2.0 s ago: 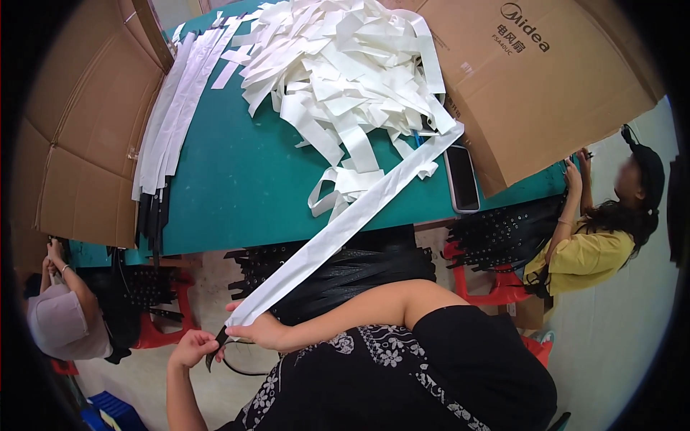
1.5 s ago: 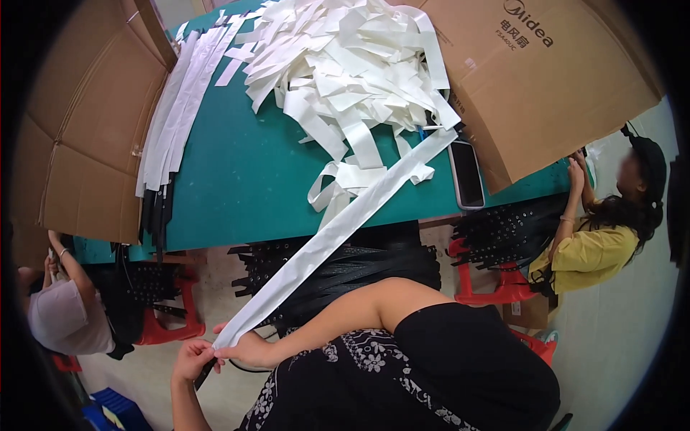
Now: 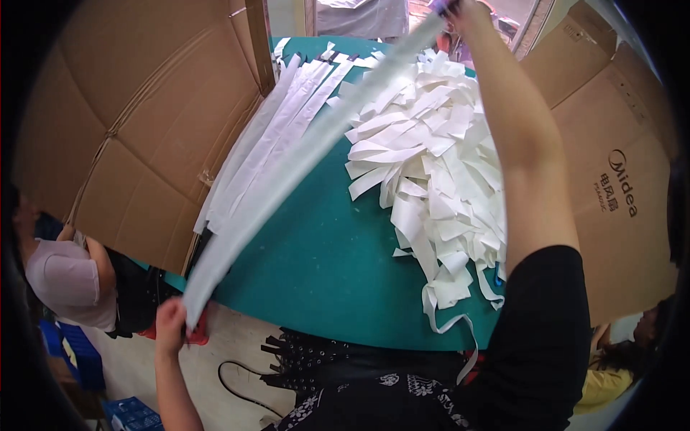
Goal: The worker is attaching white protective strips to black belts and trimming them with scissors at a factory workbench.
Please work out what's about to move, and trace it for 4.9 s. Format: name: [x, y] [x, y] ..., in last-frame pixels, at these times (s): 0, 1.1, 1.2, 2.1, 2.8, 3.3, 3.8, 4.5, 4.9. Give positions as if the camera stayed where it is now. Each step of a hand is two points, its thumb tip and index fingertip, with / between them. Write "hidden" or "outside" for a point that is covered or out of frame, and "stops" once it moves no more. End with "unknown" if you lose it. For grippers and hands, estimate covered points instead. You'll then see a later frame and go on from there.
white protective sleeve: [440, 300] [453, 315] [457, 313] [484, 318] [484, 308] [461, 297] [467, 317] [427, 326] [414, 335]
black belt with eyelets: hidden hidden hidden hidden [450, 358] [433, 356] [411, 366] [349, 396] [334, 397]
left hand: [185, 307]/[190, 313] [428, 369]/[425, 366] [439, 375]/[435, 378] [462, 352]/[459, 347] [430, 368]/[436, 366] [414, 376]/[419, 376] [395, 380]/[399, 386] [353, 395]/[356, 398] [330, 398]/[334, 406]
right hand: outside/[447, 0] [456, 333]/[453, 337] [457, 329]/[452, 332] [512, 325]/[505, 331] [514, 319]/[504, 319] [480, 313]/[471, 315] [459, 334]/[451, 329] [364, 388]/[359, 381] [345, 389]/[339, 379]

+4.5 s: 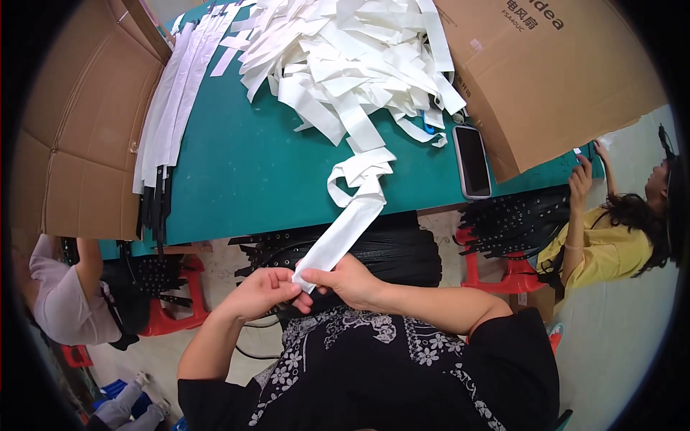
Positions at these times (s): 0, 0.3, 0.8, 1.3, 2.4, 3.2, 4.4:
white protective sleeve: [364, 194] [355, 211] [335, 201] [346, 55] [387, 101] [368, 124] [364, 137]
black belt with eyelets: [296, 289] [283, 295] [251, 337] [293, 200] [309, 208] [268, 241] [265, 257]
left hand: [299, 286]/[306, 291] [279, 297]/[288, 307] [251, 317]/[257, 333] [297, 168]/[305, 183] [315, 188]/[319, 201] [260, 252]/[262, 261] [263, 258]/[269, 265]
right hand: [305, 274]/[302, 269] [291, 282]/[286, 276] [367, 121]/[363, 125] outside [321, 176]/[320, 177] [274, 215]/[274, 211] [273, 234]/[273, 227]

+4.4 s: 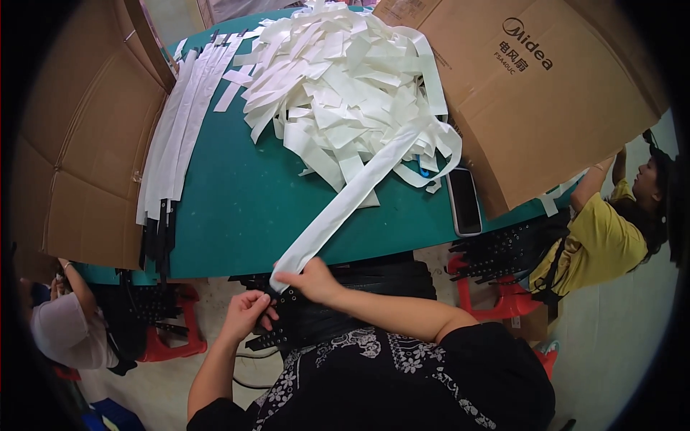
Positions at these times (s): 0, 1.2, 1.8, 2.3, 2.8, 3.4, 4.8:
white protective sleeve: [364, 183] [368, 180] [367, 176] [355, 187] [348, 200] [348, 191] [373, 133]
black belt with eyelets: [271, 296] [277, 299] [272, 297] [268, 301] [253, 314] [236, 331] [311, 233]
left hand: [268, 296]/[274, 303] [274, 309]/[278, 310] [269, 304]/[275, 308] [267, 305]/[274, 309] [254, 316]/[258, 320] [239, 317]/[244, 325] [304, 243]/[308, 250]
right hand: [279, 275]/[278, 267] [282, 278]/[282, 271] [275, 280]/[274, 274] [281, 282]/[294, 291] [265, 305]/[265, 305] [367, 165]/[352, 162] [334, 213]/[333, 220]

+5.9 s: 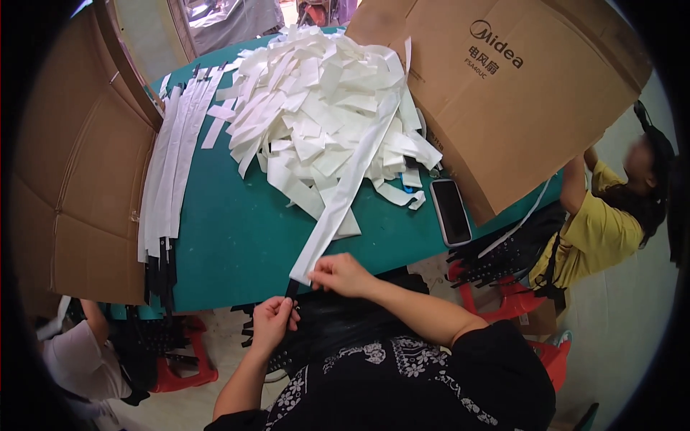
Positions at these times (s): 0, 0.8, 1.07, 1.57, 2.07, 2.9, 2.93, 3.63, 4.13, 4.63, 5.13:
white protective sleeve: [356, 170] [352, 171] [351, 182] [348, 147] [344, 148] [364, 142] [366, 143] [361, 152] [355, 162] [352, 170] [339, 181]
black belt with eyelets: [291, 291] [270, 322] [269, 331] [287, 304] [285, 308] [308, 285] [310, 281] [300, 296] [292, 307] [288, 314] [281, 314]
left hand: [289, 300]/[295, 307] [290, 268]/[294, 275] [277, 300]/[280, 312] [290, 299]/[290, 303] [303, 244]/[309, 257] [315, 261]/[320, 265] [315, 260]/[320, 264] [302, 287]/[309, 295] [294, 287]/[302, 294] [291, 297]/[297, 304] [265, 292]/[271, 280]
right hand: [311, 277]/[317, 282] [290, 268]/[285, 258] [377, 124]/[368, 123] [388, 40]/[386, 38] [389, 116]/[387, 132] [322, 251]/[322, 249] [323, 250]/[323, 247] [316, 264]/[316, 262] [306, 277]/[306, 275] [300, 290]/[298, 284] [292, 300]/[289, 295]

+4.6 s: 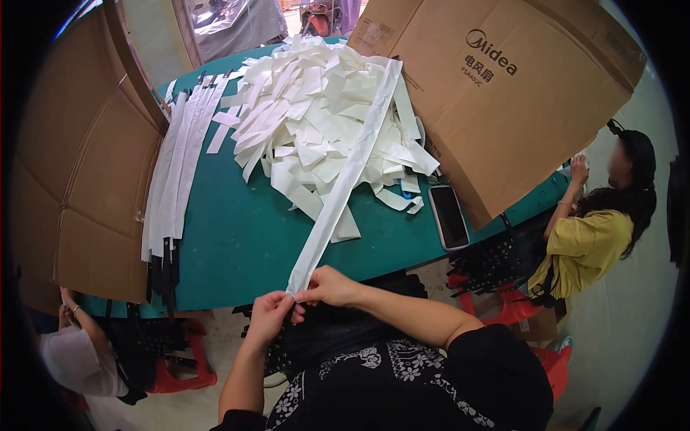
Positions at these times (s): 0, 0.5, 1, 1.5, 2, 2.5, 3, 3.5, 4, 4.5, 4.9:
white protective sleeve: [350, 176] [338, 186] [299, 218] [168, 166] [174, 169] hidden hidden hidden hidden hidden hidden
black belt with eyelets: [288, 316] [281, 316] [223, 339] [159, 267] [159, 269] hidden hidden hidden hidden hidden hidden
white protective sleeve: hidden [345, 221] [345, 221] [345, 221] [338, 212] [350, 222] [350, 226] [397, 217] [407, 217] [380, 216] [354, 229]
black belt with eyelets: hidden hidden hidden hidden hidden hidden hidden hidden hidden [322, 285] [344, 329]
left hand: [291, 300]/[296, 306] [266, 294]/[271, 283] [243, 317]/[246, 318] [158, 250]/[163, 255] [293, 251]/[288, 241] [340, 255]/[348, 258] [365, 267]/[360, 271] [414, 282]/[415, 274] [410, 284]/[410, 279] [297, 309]/[294, 315] [312, 348]/[316, 338]
right hand: [300, 292]/[298, 287] [292, 302]/[289, 298] [363, 120]/[355, 122] [230, 46]/[237, 49] [350, 234]/[360, 229] [356, 229]/[351, 228] [369, 270]/[365, 270] [398, 235]/[395, 234] [409, 233]/[408, 235] [383, 250]/[381, 256] [368, 283]/[358, 284]

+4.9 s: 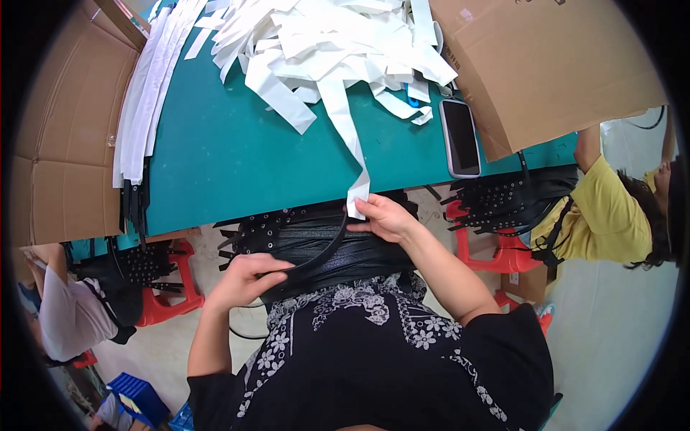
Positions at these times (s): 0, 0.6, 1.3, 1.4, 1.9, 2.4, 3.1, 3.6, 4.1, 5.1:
white protective sleeve: [347, 135] [341, 146] [323, 148] [330, 148] [364, 122] [303, 154] [324, 140] [315, 151] [319, 152] [321, 144]
black belt with eyelets: [323, 254] [327, 229] [294, 237] [297, 236] [265, 222] [336, 143] [292, 198] [283, 198] [292, 197] [289, 221]
left hand: [283, 278]/[288, 265] [319, 245]/[308, 236] [260, 263]/[260, 248] [256, 259]/[255, 245] [180, 294]/[169, 283] [320, 141]/[354, 154] [303, 202]/[310, 214] [308, 220]/[302, 228] [317, 220]/[303, 229] [274, 222]/[276, 228]
right hand: [358, 201]/[346, 200] [358, 213]/[362, 212] [328, 210]/[319, 208] [336, 208]/[327, 206] [373, 165]/[356, 178] [307, 249]/[294, 249] [329, 193]/[323, 175] [322, 206]/[315, 201] [316, 213]/[307, 207] [309, 185]/[309, 192]

